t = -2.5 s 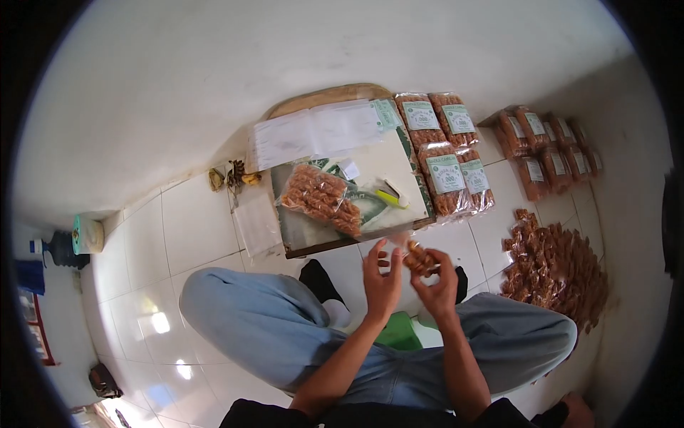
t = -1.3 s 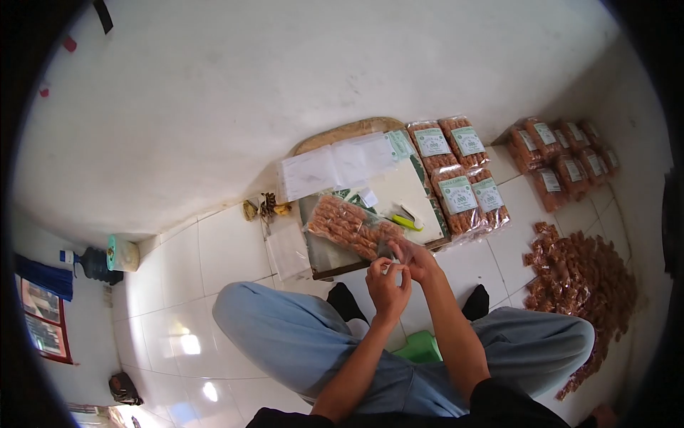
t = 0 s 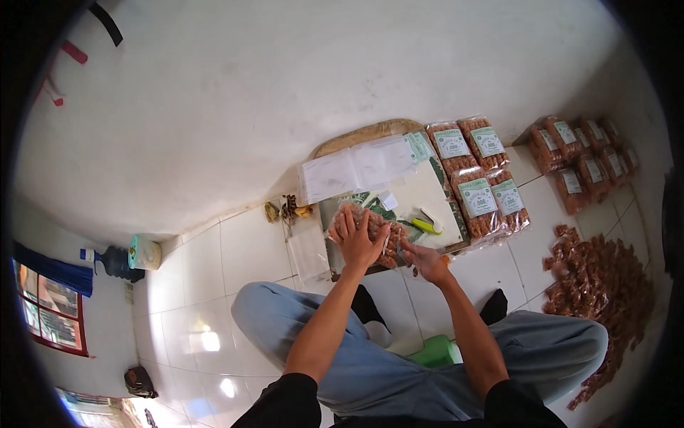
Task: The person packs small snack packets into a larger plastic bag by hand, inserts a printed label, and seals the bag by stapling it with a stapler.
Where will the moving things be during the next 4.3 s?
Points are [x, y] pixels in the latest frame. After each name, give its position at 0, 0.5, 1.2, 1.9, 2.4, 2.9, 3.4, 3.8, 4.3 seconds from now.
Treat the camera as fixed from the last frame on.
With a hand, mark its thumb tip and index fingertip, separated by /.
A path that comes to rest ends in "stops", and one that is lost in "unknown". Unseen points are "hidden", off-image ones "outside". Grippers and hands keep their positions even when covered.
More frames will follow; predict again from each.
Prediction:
large clear plastic bag of snack packets: [371, 235] [371, 235] [372, 231] [369, 235] [368, 235] [364, 237] [365, 238] [361, 234] [355, 221]
left hand: [385, 228]/[366, 209] [396, 232]/[367, 209] [399, 239]/[391, 211] [398, 269]/[398, 215] [384, 265]/[387, 209] [383, 268]/[383, 213] [386, 270]/[384, 213] [377, 265]/[381, 211] [392, 281]/[387, 239]
right hand: [405, 254]/[402, 243] [408, 236]/[407, 234] [415, 245]/[410, 230] [405, 236]/[403, 238] [407, 245]/[406, 242] [399, 255]/[401, 253] [401, 254]/[402, 250] [450, 205]/[458, 213] [413, 150]/[424, 143]

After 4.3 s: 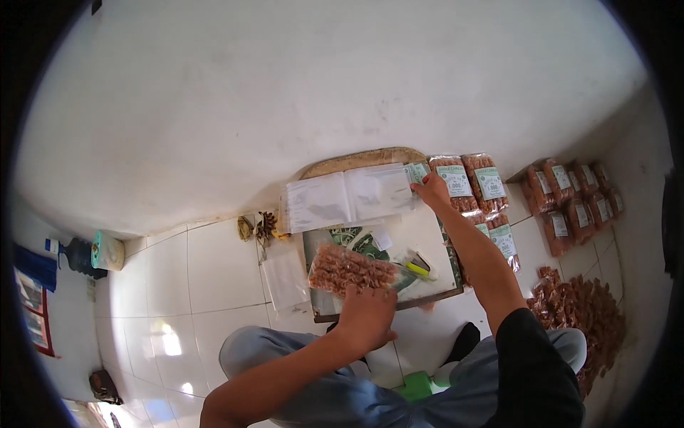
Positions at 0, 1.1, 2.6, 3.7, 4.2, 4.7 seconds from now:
large clear plastic bag of snack packets: [355, 273] [370, 295] [372, 294] [347, 295] [347, 297] [350, 302]
green and white printed label: [418, 173] [473, 259] [401, 293] stops
left hand: [391, 339]/[387, 293] [422, 352]/[402, 333] [357, 287]/[337, 274] unknown
right hand: [413, 183]/[425, 177] [484, 264]/[483, 260] [414, 300]/[405, 288] [402, 303]/[389, 284] [411, 292]/[401, 284] [402, 292]/[401, 288]

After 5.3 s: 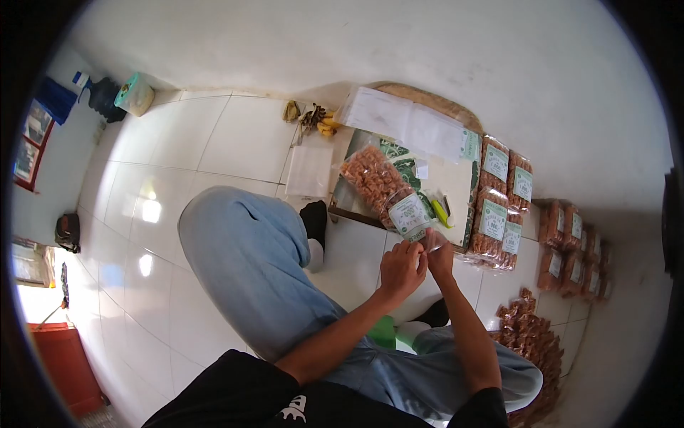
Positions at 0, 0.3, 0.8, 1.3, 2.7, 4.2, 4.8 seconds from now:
green and white printed label: [409, 215] [410, 215] [406, 211] [400, 207] [387, 190] [391, 200] [394, 205]
left hand: [423, 254]/[420, 251] [424, 253]/[420, 252] [421, 260]/[421, 257] [401, 222]/[398, 209] [369, 169]/[366, 152] [363, 171]/[368, 153] [364, 169]/[369, 152]
right hand: [425, 231]/[421, 240] [422, 255]/[425, 232] [404, 235]/[398, 212] [397, 236]/[392, 211] [387, 220]/[382, 196] [394, 230]/[385, 207] [398, 239]/[385, 215]

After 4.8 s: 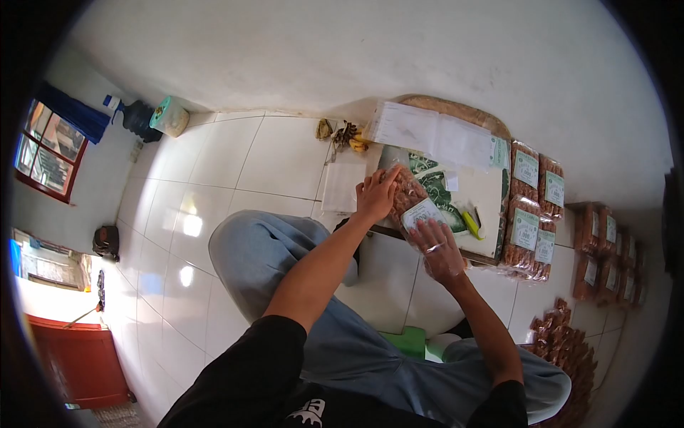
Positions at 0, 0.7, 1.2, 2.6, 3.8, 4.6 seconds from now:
green and white printed label: [423, 219] [423, 219] [422, 215] [421, 215] [416, 208] [415, 206]
left hand: [393, 185]/[397, 168] [397, 189]/[395, 167] [406, 223]/[396, 174] [392, 206]/[397, 175] [389, 193]/[395, 174] [397, 198]/[395, 171]
right hand: [428, 252]/[414, 229] [426, 252]/[413, 226] [420, 243]/[413, 219] [423, 244]/[411, 222] [427, 238]/[419, 219] [428, 241]/[417, 226]

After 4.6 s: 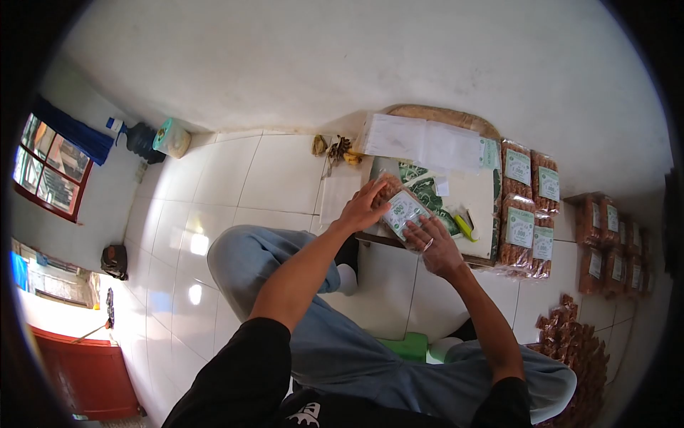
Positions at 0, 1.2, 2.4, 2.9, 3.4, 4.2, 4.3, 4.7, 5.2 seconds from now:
large clear plastic bag of snack packets: [403, 212] [401, 209] [406, 216] [409, 214] [407, 178] [414, 211] [417, 201] stops
green and white printed label: [405, 213] [401, 207] [399, 207] [404, 210] [393, 191] hidden hidden hidden [411, 226]
left hand: [388, 206]/[384, 180] [392, 209]/[379, 178] [396, 213]/[379, 180] [404, 230]/[391, 177] [425, 219]/[392, 165] [415, 241]/[415, 200] [419, 232]/[413, 195] [406, 223]/[414, 192] [403, 219]/[404, 198]
right hand: [420, 246]/[408, 233] [417, 240]/[408, 227] [436, 261]/[429, 236] [461, 246]/[457, 246] [435, 159]/[437, 157] [428, 190]/[421, 194] [437, 199]/[436, 204] [427, 197]/[419, 197] [427, 208]/[421, 203]

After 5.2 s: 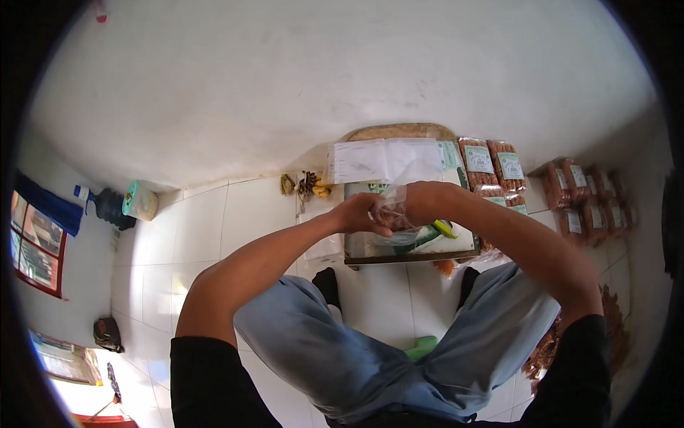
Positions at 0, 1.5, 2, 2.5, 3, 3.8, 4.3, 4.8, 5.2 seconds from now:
large clear plastic bag of snack packets: [395, 216] [396, 212] [399, 211] [397, 211] [405, 204] [396, 198] [399, 201] [400, 202] [404, 204]
left hand: [389, 235]/[385, 215] [386, 227]/[390, 202] [391, 224]/[391, 198] [395, 220]/[386, 193] [395, 231]/[388, 207] [391, 219]/[371, 186] [380, 216]/[371, 192] [380, 218]/[388, 198] [382, 222]/[396, 198]
right hand: [409, 219]/[402, 216] [416, 207]/[404, 206] [418, 200]/[418, 198] [416, 179]/[415, 176] [405, 142]/[409, 143] [424, 161]/[419, 139] [433, 186]/[423, 156] [436, 205]/[428, 140] [434, 196]/[432, 187]

